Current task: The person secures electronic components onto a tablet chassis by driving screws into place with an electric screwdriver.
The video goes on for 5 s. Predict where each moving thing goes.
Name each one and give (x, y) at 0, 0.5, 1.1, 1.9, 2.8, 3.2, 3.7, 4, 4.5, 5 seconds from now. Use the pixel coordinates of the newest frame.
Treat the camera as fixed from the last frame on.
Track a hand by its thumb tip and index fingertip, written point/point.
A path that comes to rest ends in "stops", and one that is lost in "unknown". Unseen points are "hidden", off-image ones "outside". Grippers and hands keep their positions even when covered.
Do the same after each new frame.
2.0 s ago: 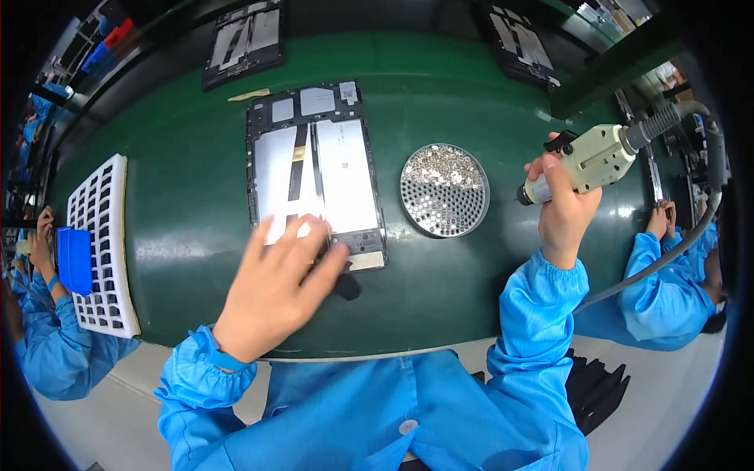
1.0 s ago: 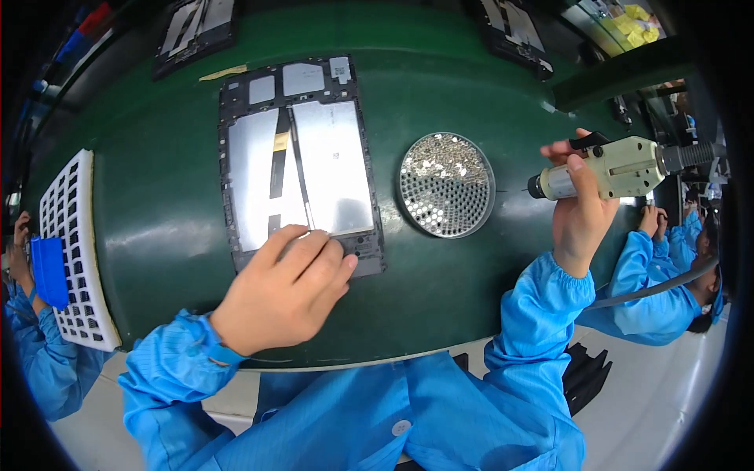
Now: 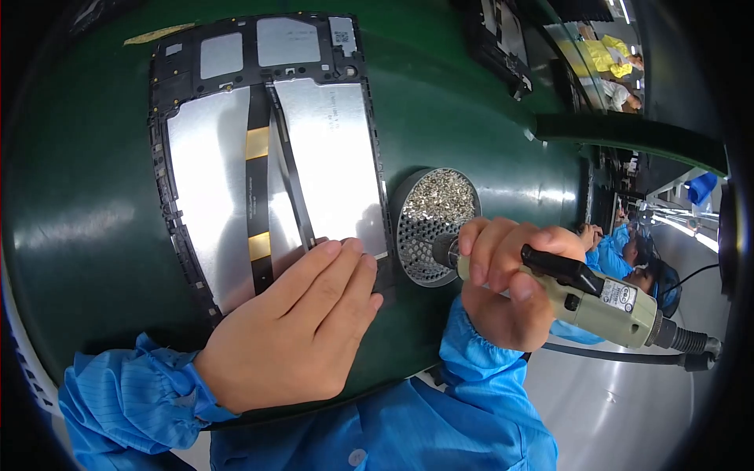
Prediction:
pale green electric screwdriver: (586, 300) (594, 317) (572, 374) (591, 366) (583, 268) (582, 262) (561, 406) (551, 413) (558, 427) (586, 256)
black and silver tablet chassis: (269, 159) (271, 165) (279, 158) (269, 165) (309, 157) (330, 153) (296, 166) (292, 173) (296, 160) (332, 181)
left hand: (346, 318)/(359, 296) (349, 319)/(363, 294) (358, 317)/(365, 292) (345, 319)/(362, 296) (367, 301)/(387, 278) (370, 298)/(384, 278) (349, 327)/(356, 307) (351, 326)/(355, 311) (349, 328)/(360, 307) (353, 308)/(353, 295)
right hand: (525, 291)/(550, 231) (543, 312)/(567, 251) (508, 378)/(540, 334) (529, 363)/(560, 316) (518, 256)/(543, 212) (534, 254)/(556, 210) (473, 402)/(520, 362) (466, 404)/(511, 368) (441, 400)/(488, 375) (549, 238)/(565, 218)

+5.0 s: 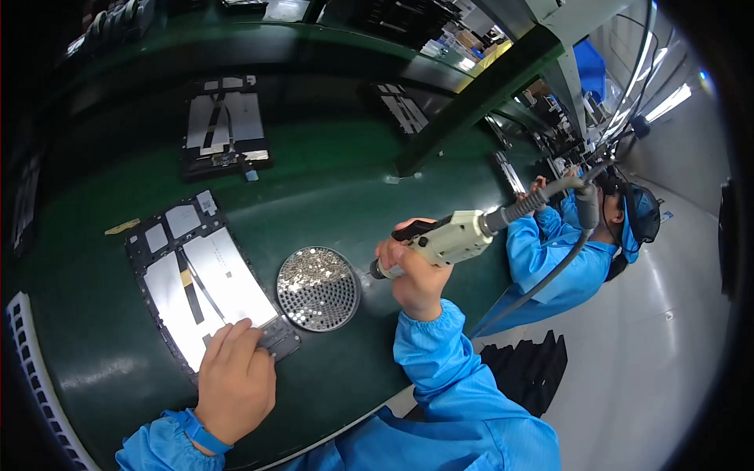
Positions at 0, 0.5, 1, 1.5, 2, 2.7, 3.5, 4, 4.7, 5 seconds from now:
pale green electric screwdriver: (448, 239) (445, 239) (443, 241) (446, 238) (453, 239) (449, 240) (411, 248) (428, 242) (446, 241) (447, 242)
black and silver tablet chassis: (206, 286) (224, 279) (223, 283) (198, 288) (157, 318) (86, 170) (75, 185) stops
black and silver tablet chassis: (225, 124) (225, 124) (225, 124) (225, 124) (225, 124) (225, 124) (181, 112) (230, 291) (209, 303) (207, 297)
left hand: (268, 365)/(263, 355) (261, 365)/(266, 355) (267, 377)/(263, 366) (263, 375)/(261, 363) (249, 363)/(241, 348) (61, 238)/(54, 193) (135, 173)/(141, 133) (148, 358)/(147, 316) (261, 381)/(269, 361) (257, 362)/(261, 345)
right hand: (397, 249)/(404, 225) (402, 250)/(408, 227) (398, 253)/(406, 228) (396, 247)/(403, 225) (402, 246)/(411, 226) (407, 244)/(416, 226) (382, 257)/(390, 232) (387, 254)/(405, 228) (398, 253)/(401, 230) (398, 251)/(402, 229)

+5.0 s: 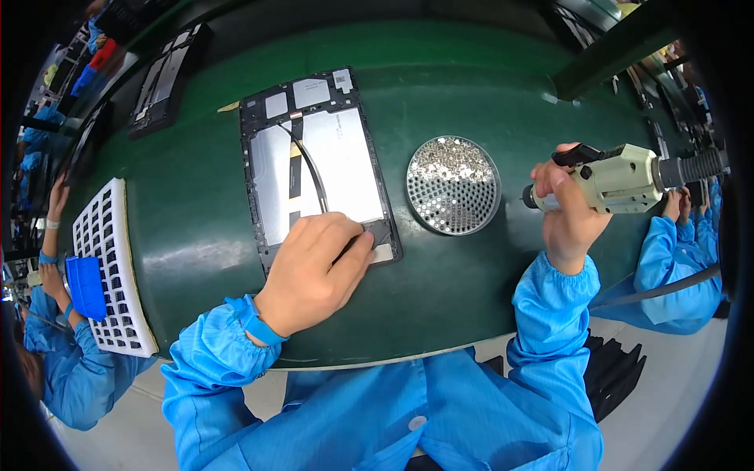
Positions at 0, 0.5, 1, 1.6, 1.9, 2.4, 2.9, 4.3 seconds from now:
pale green electric screwdriver: (613, 181) (617, 182) (617, 205) (536, 159) (532, 165) (511, 214) (443, 224) (501, 163)
black and silver tablet chassis: (316, 171) (317, 170) (316, 165) (325, 169) (326, 169) (331, 164) (337, 166) (331, 167)
left hand: (357, 258)/(368, 238) (360, 267)/(370, 253) (366, 275)/(371, 255) (361, 269)/(381, 250) (361, 268)/(383, 248) (369, 263)/(381, 245) stops
right hand: (557, 172)/(565, 147) (562, 171)/(567, 146) (566, 204)/(576, 140) (487, 183)/(496, 129) (482, 188)/(492, 134) (483, 247)/(501, 172) (415, 257)/(426, 204) (457, 179)/(473, 126)

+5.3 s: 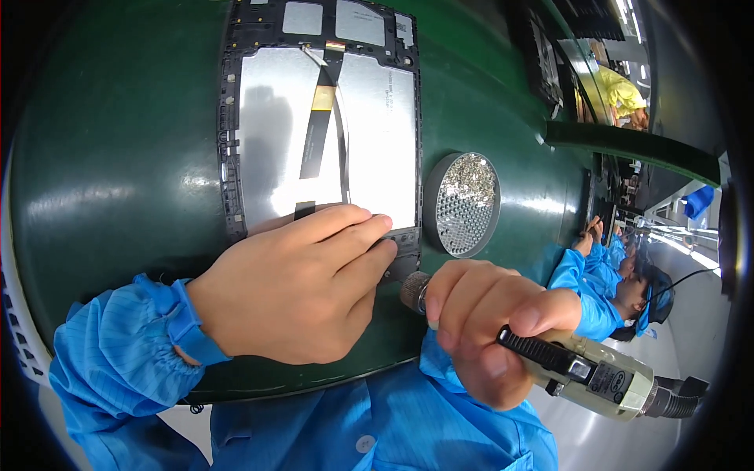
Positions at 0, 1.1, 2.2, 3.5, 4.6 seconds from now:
pale green electric screwdriver: (571, 367) (607, 266) (597, 261) (587, 257) (543, 229)
black and silver tablet chassis: (323, 130) (322, 129) (298, 131) (294, 131) outside
black and silver tablet chassis: (544, 65) (544, 65) (544, 65) (544, 65) (550, 33)
left hand: (358, 289)/(361, 274) (362, 290)/(371, 272) (346, 288)/(358, 281) (309, 302)/(344, 272) (447, 30)/(473, 12)
right hand: (485, 368)/(531, 318) (580, 248)/(596, 217) (564, 237)/(578, 212) (561, 233)/(574, 213) (525, 229)/(546, 210)

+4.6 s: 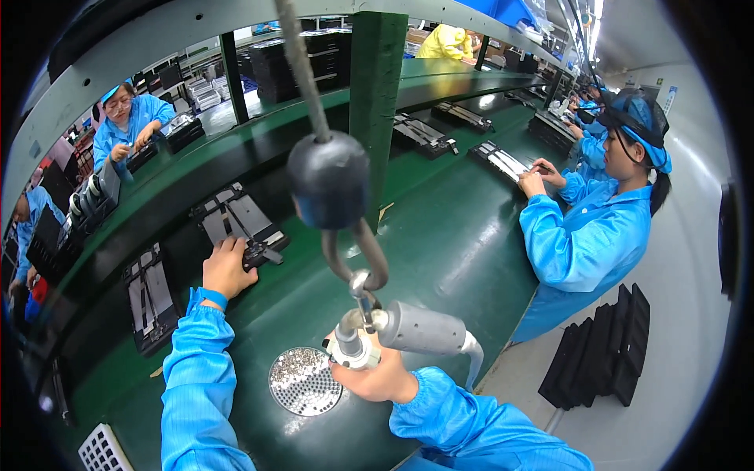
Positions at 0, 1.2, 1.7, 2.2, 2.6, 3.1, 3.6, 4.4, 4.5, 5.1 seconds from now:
pale green electric screwdriver: (352, 347) (380, 320) (381, 327) (345, 363) (268, 400) (256, 400) (258, 403) (236, 444) (236, 444) (243, 441)
black and silver tablet chassis: (239, 224) (200, 438) (203, 432) (201, 421) (217, 405) (223, 404) (220, 405) (222, 405) (223, 405) (228, 400)
left hand: (247, 270)/(241, 241) outside/(262, 454) (282, 458)/(268, 444) (284, 463)/(275, 445) (288, 462)/(281, 443) (282, 456)/(283, 443) (285, 459)/(281, 443) (282, 456)/(282, 443) (282, 456)/(282, 443) (287, 450)/(287, 436)
right hand: (328, 369)/(329, 342) (342, 346)/(340, 322) (343, 350)/(340, 327) (318, 379)/(306, 349) (272, 411)/(258, 379) (271, 412)/(250, 383) (263, 415)/(255, 383) (254, 453)/(239, 428) (254, 453)/(239, 429) (259, 449)/(246, 425)

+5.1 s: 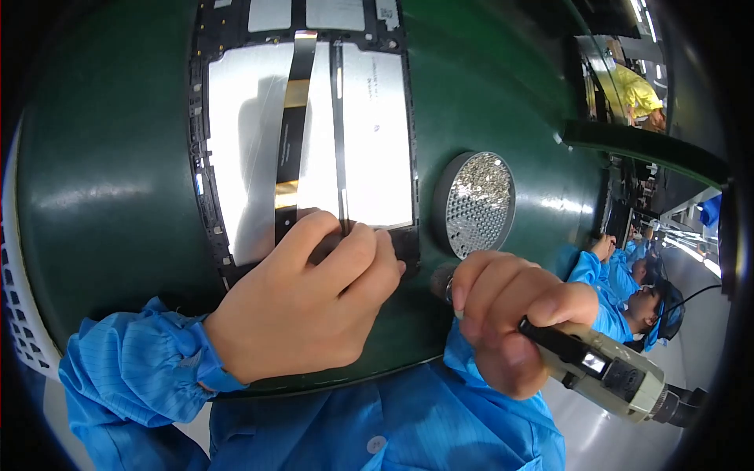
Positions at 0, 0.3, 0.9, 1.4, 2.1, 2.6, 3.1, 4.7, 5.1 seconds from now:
pale green electric screwdriver: (587, 365) (632, 298) (609, 304) (603, 304) (573, 423) (556, 433) (583, 398) (613, 265) (613, 262)
black and silver tablet chassis: (306, 127) (298, 132) (290, 140) (310, 142) (315, 149) (312, 151) (318, 148) (332, 161) (333, 159)
left hand: (359, 290)/(383, 268) (349, 296)/(378, 270) (344, 311)/(375, 287) (344, 318)/(371, 297) (353, 323)/(366, 308) (349, 329)/(362, 302) (363, 316)/(375, 293) (341, 297)/(358, 291) (342, 309)/(361, 293)
right hand: (510, 355)/(550, 307) (596, 291)/(620, 249) (555, 292)/(582, 252) (558, 295)/(582, 257) (485, 412)/(540, 377) (462, 408)/(519, 378) (497, 377)/(546, 344) (585, 238)/(596, 217) (584, 235)/(595, 220)

